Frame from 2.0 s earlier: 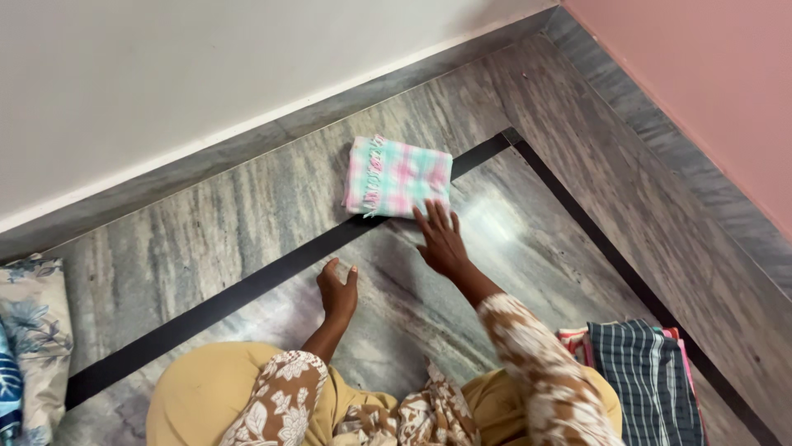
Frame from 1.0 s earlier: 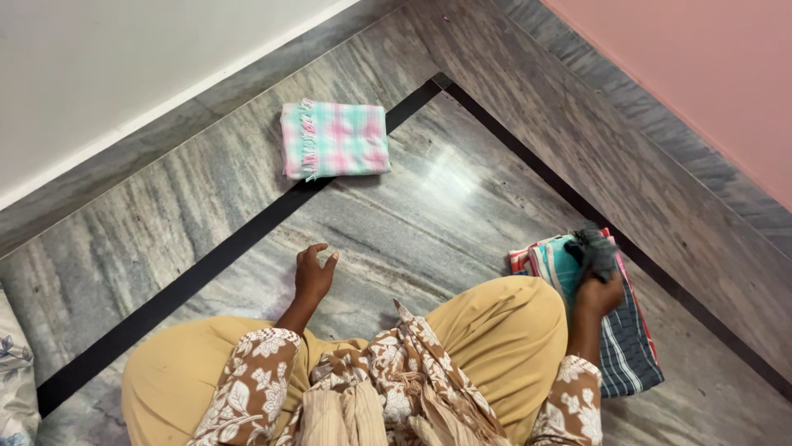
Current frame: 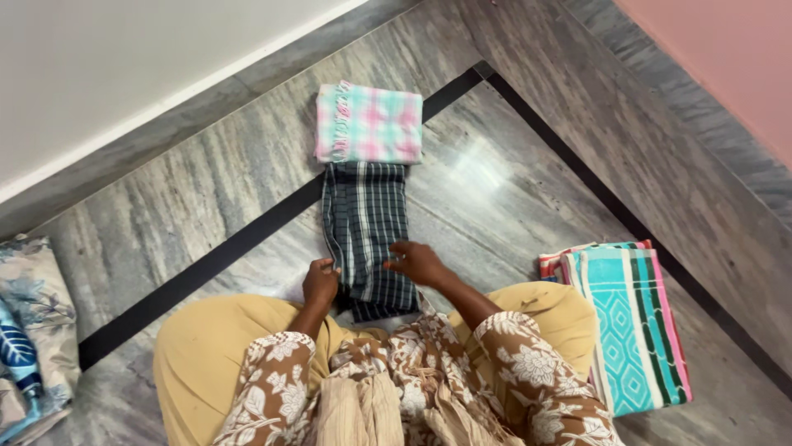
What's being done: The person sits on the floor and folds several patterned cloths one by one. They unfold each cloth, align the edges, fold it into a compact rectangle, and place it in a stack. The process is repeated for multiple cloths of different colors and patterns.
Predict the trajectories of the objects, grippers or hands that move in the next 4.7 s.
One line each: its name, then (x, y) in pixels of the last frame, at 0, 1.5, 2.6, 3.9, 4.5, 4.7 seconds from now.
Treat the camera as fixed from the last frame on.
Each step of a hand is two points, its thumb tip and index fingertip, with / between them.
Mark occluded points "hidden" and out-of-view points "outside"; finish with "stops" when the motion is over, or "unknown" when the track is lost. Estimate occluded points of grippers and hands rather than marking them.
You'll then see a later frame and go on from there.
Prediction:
dark checked fringed cloth: (368, 238) (366, 231) (395, 247) (394, 248) (329, 233) (332, 227)
left hand: (338, 269)/(328, 262) (368, 267)/(353, 259) (337, 246)/(326, 243) (245, 215)/(241, 215) (383, 268)/(385, 254) (363, 261)/(375, 251)
right hand: (384, 266)/(390, 247) (408, 271)/(397, 253) (513, 248)/(511, 240) (553, 203)/(551, 203) (383, 266)/(388, 256) (380, 285)/(383, 257)

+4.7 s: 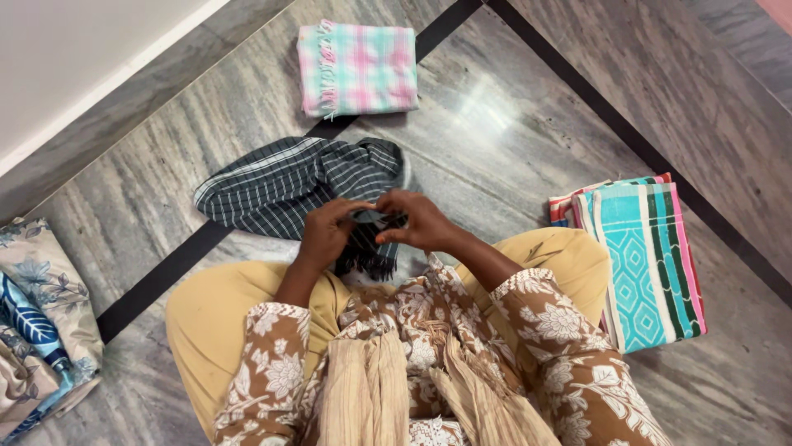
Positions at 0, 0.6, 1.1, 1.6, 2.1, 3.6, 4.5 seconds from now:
dark checked fringed cloth: (316, 186) (289, 220) (274, 233) (258, 255) (259, 256) (346, 138) (313, 143)
left hand: (358, 218)/(368, 206) (84, 251)/(74, 243) (50, 284)/(36, 279) (20, 342)/(30, 322) outside/(29, 345) (140, 207)/(115, 209) (345, 162)/(347, 165)
right hand: (377, 242)/(378, 211) (415, 258)/(415, 241) (400, 294)/(373, 276) (418, 304)/(400, 278) (379, 257)/(360, 220) (476, 154)/(471, 145) (436, 185)/(425, 154)

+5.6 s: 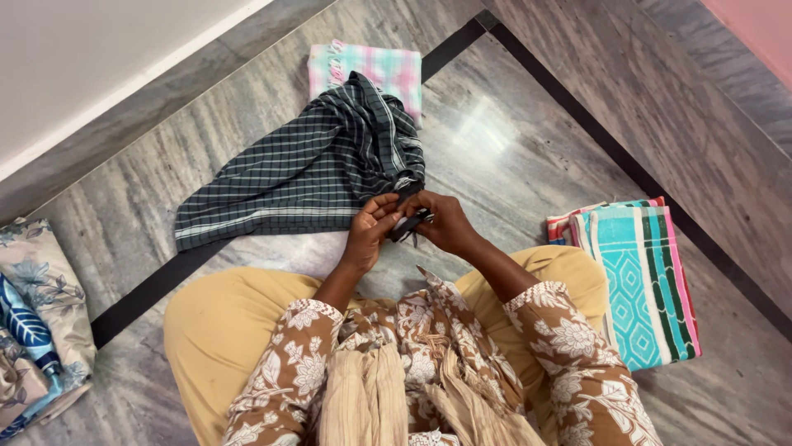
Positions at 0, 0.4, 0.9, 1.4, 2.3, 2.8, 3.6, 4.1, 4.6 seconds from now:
dark checked fringed cloth: (317, 166) (316, 170) (318, 169) (317, 167) (317, 165) (317, 166) (318, 167) (321, 169) (363, 162)
left hand: (394, 217)/(394, 199) (402, 222)/(402, 198) (363, 191)/(362, 190) (397, 212)/(396, 210) (386, 206)/(390, 200) (396, 211)/(396, 208) (404, 222)/(401, 186) (368, 205)/(372, 180) (270, 209)/(268, 188)
right hand: (408, 225)/(413, 213) (409, 222)/(412, 211) (408, 228)/(405, 219) (410, 211)/(407, 203) (415, 206)/(414, 197) (410, 217)/(413, 203) (413, 217)/(406, 202) (446, 183)/(448, 181) (601, 134)/(606, 139)

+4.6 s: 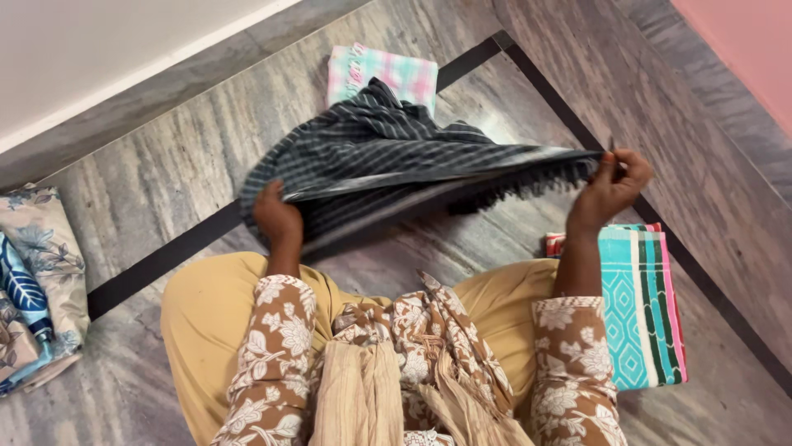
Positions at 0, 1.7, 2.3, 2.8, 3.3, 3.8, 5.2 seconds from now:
dark checked fringed cloth: (377, 161) (378, 132) (381, 191) (373, 191) (376, 175) (372, 149) (369, 137)
left hand: (279, 200)/(279, 179) outside outside/(4, 222) (108, 248)/(117, 233) (198, 164)/(207, 151) (215, 83)/(196, 67) (233, 180)/(241, 174)
right hand: (608, 153)/(613, 157) (753, 28)/(762, 24) outside (641, 225)/(638, 215) (549, 157)/(543, 147) (521, 100)/(550, 74) (485, 187)/(491, 174)

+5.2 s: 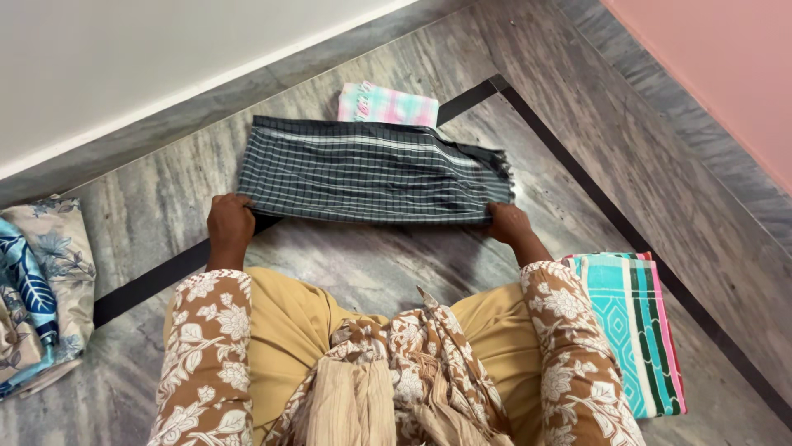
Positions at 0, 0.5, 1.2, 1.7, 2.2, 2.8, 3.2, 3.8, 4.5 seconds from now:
dark checked fringed cloth: (375, 173) (373, 194) (378, 215) (380, 214) (361, 202) (399, 200) (388, 204) (370, 204) (393, 113)
left hand: (243, 207)/(250, 202) (228, 230)/(224, 235) (219, 187)/(229, 181) (252, 193)/(208, 182) (241, 197)/(232, 206) (337, 192)/(330, 167) (376, 218)/(366, 197) (324, 206)/(304, 199) (344, 123)/(330, 106)
right hand: (484, 226)/(491, 214) (513, 247)/(515, 236) (522, 229)/(534, 232) (498, 229)/(526, 242) (483, 211)/(505, 188) (478, 182)/(490, 170) (444, 183)/(457, 168) (417, 201)/(435, 199) (432, 125)/(454, 114)

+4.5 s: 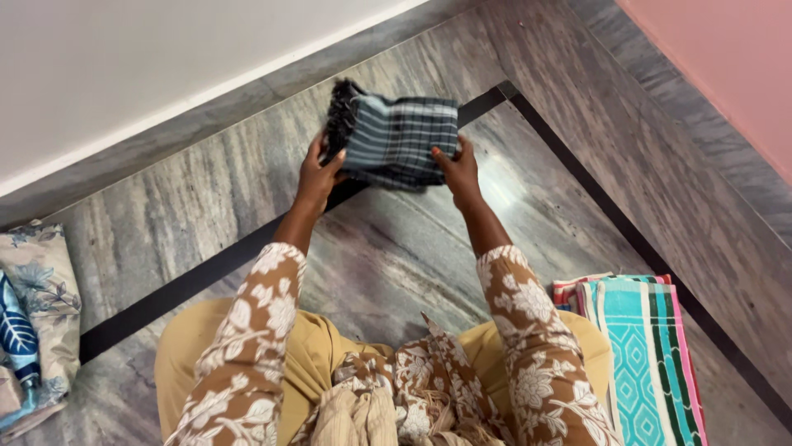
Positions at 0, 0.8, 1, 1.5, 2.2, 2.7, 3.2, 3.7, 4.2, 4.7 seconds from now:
turquoise patterned cloth with pink and red stripes: (636, 362) (636, 362) (636, 362) (636, 362) (681, 340) (515, 247) (346, 252) (364, 260) (396, 258) (383, 255)
left hand: (342, 154)/(326, 136) (364, 212)/(365, 192) (355, 238)/(357, 230) (350, 263)/(350, 252) (350, 273)/(349, 260) (333, 253)/(331, 252) (377, 321)/(367, 268) (369, 281)/(367, 260) (355, 253)/(364, 248) (325, 259)/(304, 256)
right hand: (433, 151)/(455, 137) (406, 213)/(410, 174) (450, 256)/(447, 225) (584, 292)/(620, 273) (688, 302)/(695, 308) (526, 291)/(520, 250) (423, 285)/(431, 269) (398, 277)/(405, 263) (426, 252)/(421, 245) (418, 247)/(434, 228)

